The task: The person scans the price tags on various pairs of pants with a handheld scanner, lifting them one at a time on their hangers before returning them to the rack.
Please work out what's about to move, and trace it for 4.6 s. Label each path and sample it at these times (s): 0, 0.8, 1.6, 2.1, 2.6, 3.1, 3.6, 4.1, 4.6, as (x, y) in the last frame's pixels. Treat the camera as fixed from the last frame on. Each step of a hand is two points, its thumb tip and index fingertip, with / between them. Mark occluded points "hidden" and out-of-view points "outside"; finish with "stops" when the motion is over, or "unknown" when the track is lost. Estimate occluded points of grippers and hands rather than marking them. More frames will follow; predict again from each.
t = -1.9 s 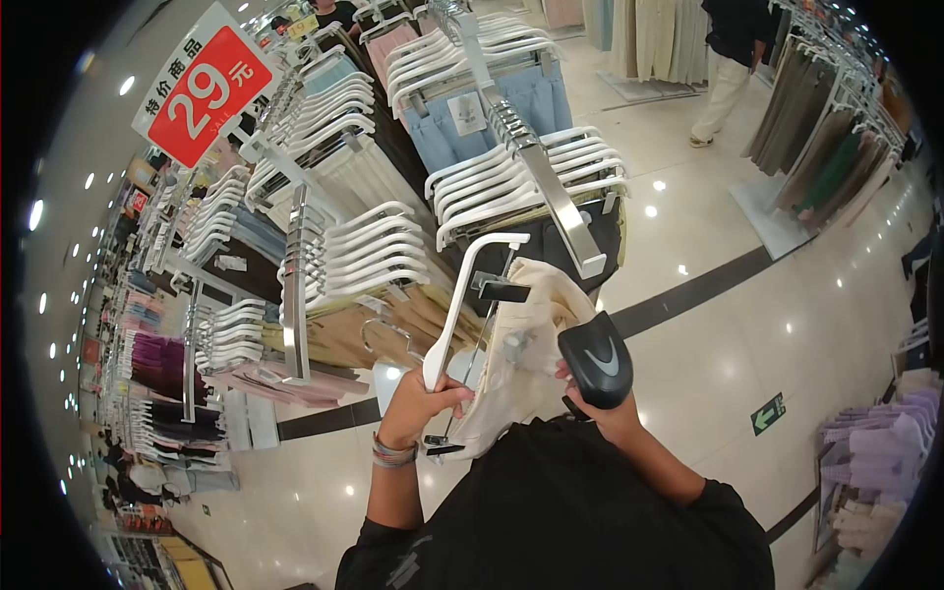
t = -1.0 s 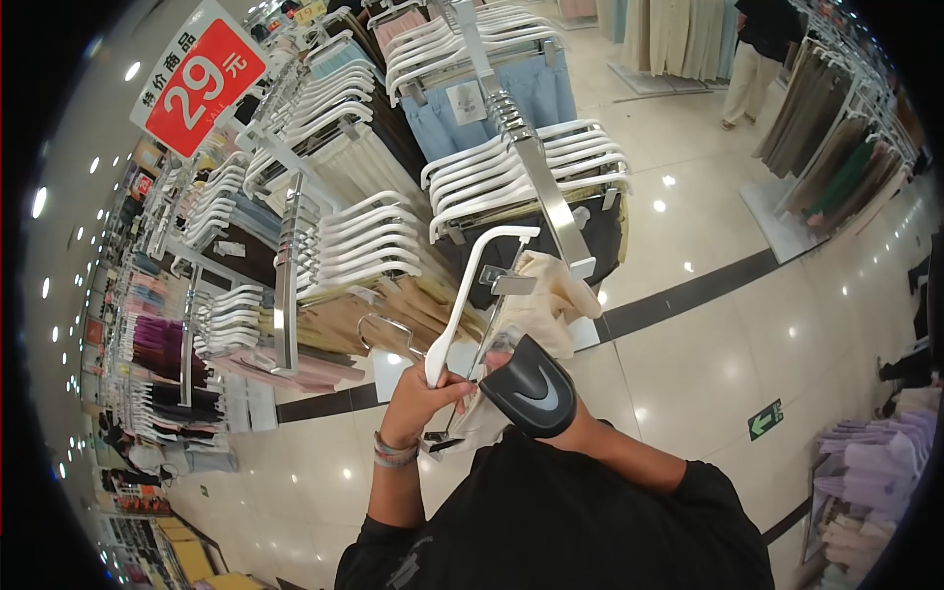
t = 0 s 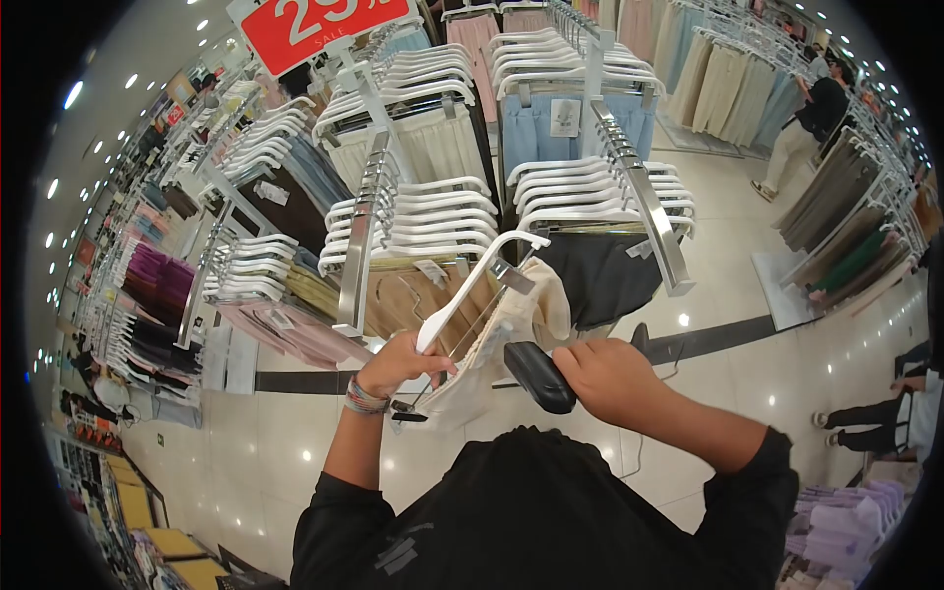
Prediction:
black handheld barcode scanner: (541, 376) (533, 372) (522, 319) (457, 288) (449, 270) (486, 275) (598, 355) (634, 345) (649, 338)
cream pants on white hanger: (490, 345) (480, 350) (462, 358) (402, 313) (383, 302) (415, 292) (422, 295) stops
left hand: (449, 362)/(425, 364) (448, 368)/(428, 363) (445, 347)/(436, 334) (381, 294)/(370, 285) (372, 280)/(365, 259) (375, 268)/(369, 244) (435, 304)/(438, 295) (569, 226)/(574, 209) (591, 237)/(582, 230)
right hand: (580, 375)/(575, 365) (572, 362)/(563, 352) (527, 349)/(518, 303) (454, 317)/(457, 282) (446, 296)/(452, 257) (473, 295)/(493, 252) (581, 377)/(596, 348) (611, 370)/(626, 348) (627, 352)/(636, 344)

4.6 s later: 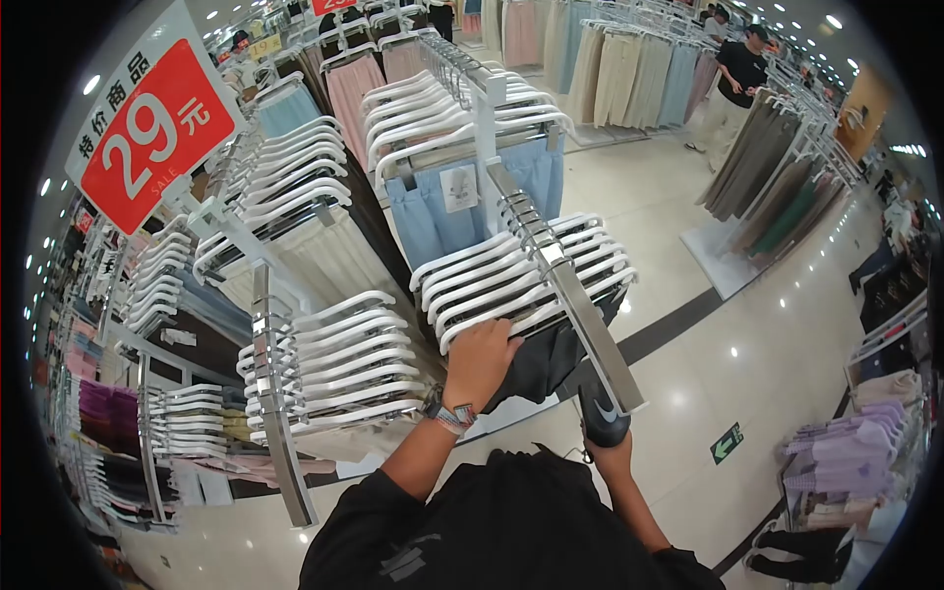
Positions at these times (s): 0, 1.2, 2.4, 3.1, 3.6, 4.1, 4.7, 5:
black handheld barcode scanner: (603, 410) (662, 357) (537, 468) (517, 508) (562, 470) (572, 467) (517, 517) (496, 541)
black pants on white hanger: (543, 361) (583, 417) (460, 478) (498, 433) (527, 407) (494, 444) (456, 511) (437, 531)
left hand: (518, 341)/(506, 336) (552, 435)/(552, 422) (404, 497)/(396, 492) (437, 481)/(433, 474) (474, 453)/(470, 447) (440, 472)/(437, 469) (401, 518)/(394, 526) (386, 528)/(377, 535)
right hand: (583, 431)/(590, 419) (645, 384)/(643, 362) (508, 504)/(502, 457) (507, 540)/(506, 470) (560, 495)/(547, 438) (597, 478)/(589, 448) (564, 500)/(551, 500) (544, 527)/(530, 526)

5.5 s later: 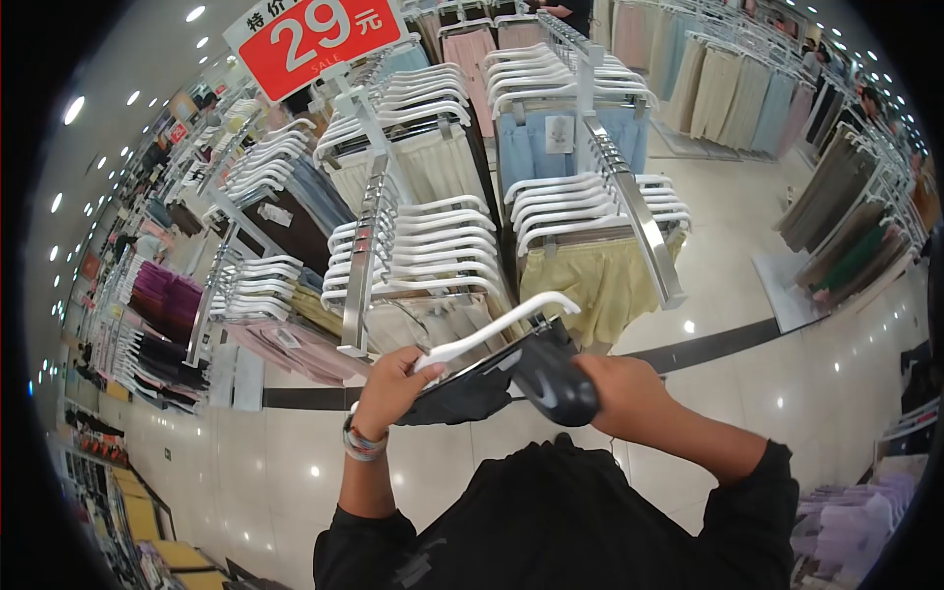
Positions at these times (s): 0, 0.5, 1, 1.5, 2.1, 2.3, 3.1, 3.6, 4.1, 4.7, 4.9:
black handheld barcode scanner: (556, 382) (569, 346) (488, 340) (467, 286) (490, 305) (494, 345) (587, 385) (653, 401) (678, 415) (697, 370) (714, 357)
black pants on white hanger: (475, 385) (488, 396) (453, 393) (437, 352) (416, 349) (435, 347) (422, 345) stops
left hand: (441, 367)/(429, 373) (480, 369)/(470, 358) (427, 369)/(418, 356) (346, 317)/(347, 304) (339, 314)/(336, 296) (365, 315)/(359, 289) (394, 294)/(378, 274) (474, 319)/(473, 305) (580, 240)/(586, 220) (611, 232)/(603, 226) (617, 230)/(610, 223)
right hand: (587, 402)/(579, 372) (561, 364)/(568, 314) (494, 369)/(495, 339) (460, 325)/(473, 299) (462, 335)/(493, 301) (460, 364)/(483, 345) (566, 410)/(582, 391) (632, 426)/(643, 408) (658, 428)/(665, 422) (673, 381)/(677, 379) (690, 367)/(692, 364)

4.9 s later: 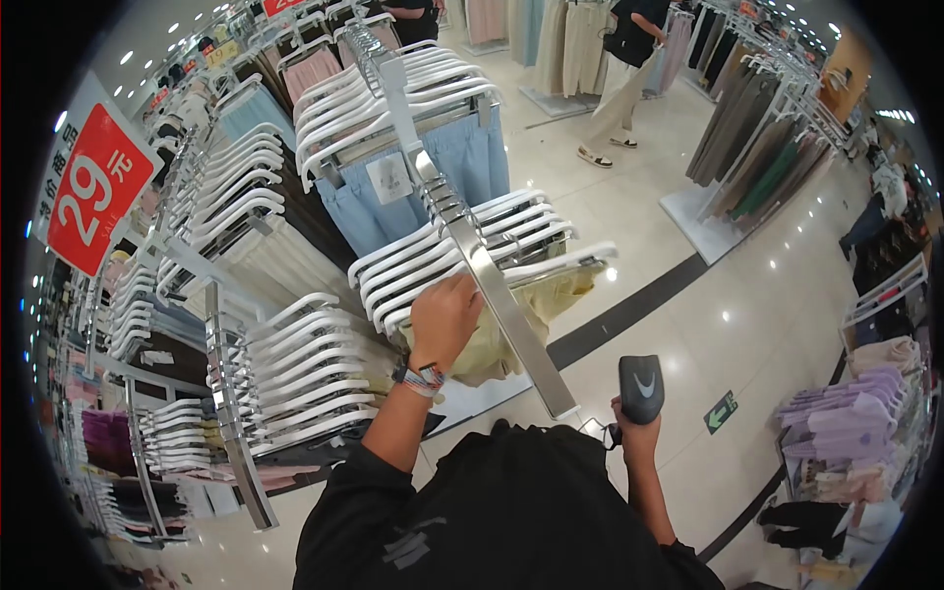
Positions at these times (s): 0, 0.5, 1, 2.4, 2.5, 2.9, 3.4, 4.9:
black handheld barcode scanner: (640, 388) (691, 352) (636, 428) (518, 509) (516, 511) (549, 482) (578, 458) (486, 584)
yellow pants on white hanger: (504, 322) (562, 382) (543, 433) (446, 475) (446, 473) (471, 459) (493, 458) (441, 529)
left hand: (482, 294)/(471, 289) (557, 374)/(552, 364) (534, 398)/(528, 397) (361, 492)/(376, 441) (366, 487)/(383, 438) (410, 470)/(420, 415) (457, 458)/(455, 409) (359, 569)/(351, 578)
right hand: (615, 407)/(616, 402) (669, 375)/(671, 354) (651, 450)/(626, 426) (531, 543)/(519, 510) (534, 547)/(521, 516) (569, 516)/(551, 485) (603, 485)/(576, 454) outside/(473, 571)

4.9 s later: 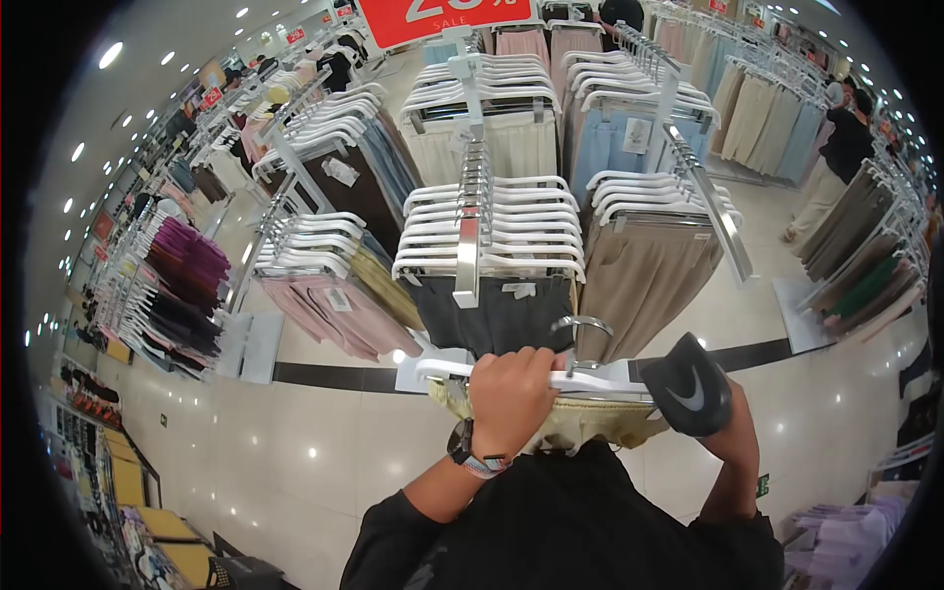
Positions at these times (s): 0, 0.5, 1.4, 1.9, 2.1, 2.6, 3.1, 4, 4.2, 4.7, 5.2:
black handheld barcode scanner: (687, 386) (591, 291) (591, 264) (564, 350) (568, 372) (636, 384) (712, 376) (744, 382) (745, 372) (778, 353) (772, 366)
yellow pants on white hanger: (569, 414) (509, 361) (510, 313) (499, 316) (502, 316) (508, 325) stops
taupe pants on white hanger: (647, 279) (647, 279) (647, 279) (647, 279) (647, 279) (647, 279) (647, 279) (650, 275) (649, 278) (682, 317) (677, 356)
left hand: (557, 363)/(545, 370) (467, 331)/(463, 312) (465, 272)/(463, 252) (466, 277)/(463, 256) (465, 278)/(464, 257) (460, 279)/(456, 260) (527, 313)/(530, 303) (666, 218)/(664, 204) (668, 218)/(662, 208) (702, 262)/(701, 255) (719, 312)/(725, 303)
right hand: (672, 410)/(685, 366) (587, 310)/(593, 286) (572, 283)/(588, 261) (535, 373)/(559, 356) (541, 392)/(562, 374) (618, 403)/(631, 386) (701, 396)/(707, 383) (727, 392)/(732, 393) (727, 382)/(732, 385) (758, 356)/(760, 359) (761, 379)/(765, 370)

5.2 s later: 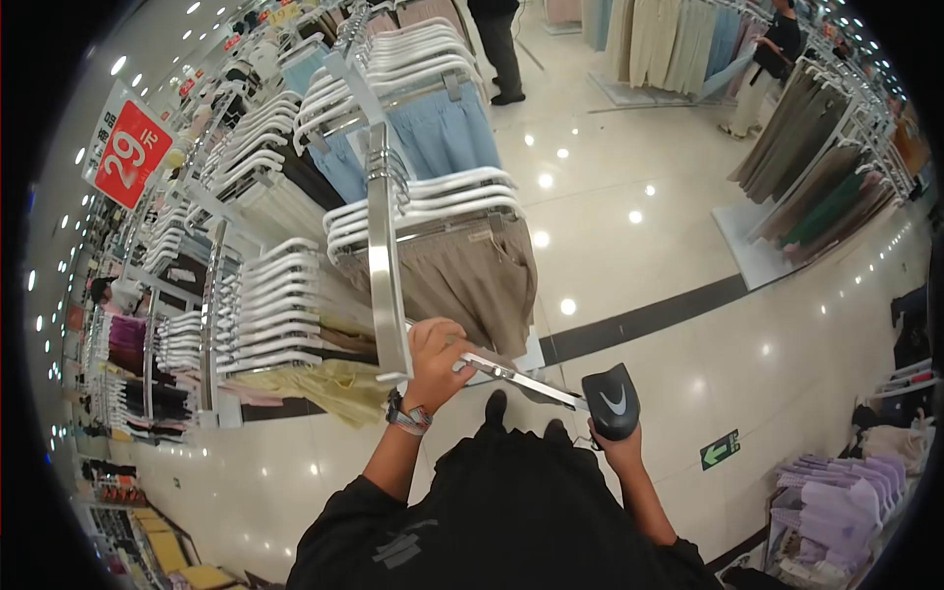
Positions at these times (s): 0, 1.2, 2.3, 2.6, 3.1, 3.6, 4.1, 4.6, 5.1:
black handheld barcode scanner: (611, 403) (442, 485) (421, 492) (465, 476) (513, 444) (578, 391) (586, 337) (604, 367) (600, 374)
taupe pants on white hanger: (504, 378) (419, 394) (404, 401) (415, 402) (424, 417) (474, 408) (485, 388) (479, 384) (479, 380)
left hand: (472, 363)/(470, 354) (329, 377)/(356, 350) (324, 383)/(351, 356) (344, 376)/(356, 347) (368, 383)/(351, 396) (403, 391)/(395, 396) (425, 384)/(414, 374) (332, 278)/(329, 265) (391, 253)/(387, 235)
right hand: (585, 425)/(600, 407) (441, 517)/(450, 480) (426, 524)/(428, 486) (468, 511)/(471, 471) (497, 480)/(503, 441) (554, 421)/(564, 390) (559, 360)/(574, 339) (572, 384)/(582, 367) (569, 387)/(577, 380)

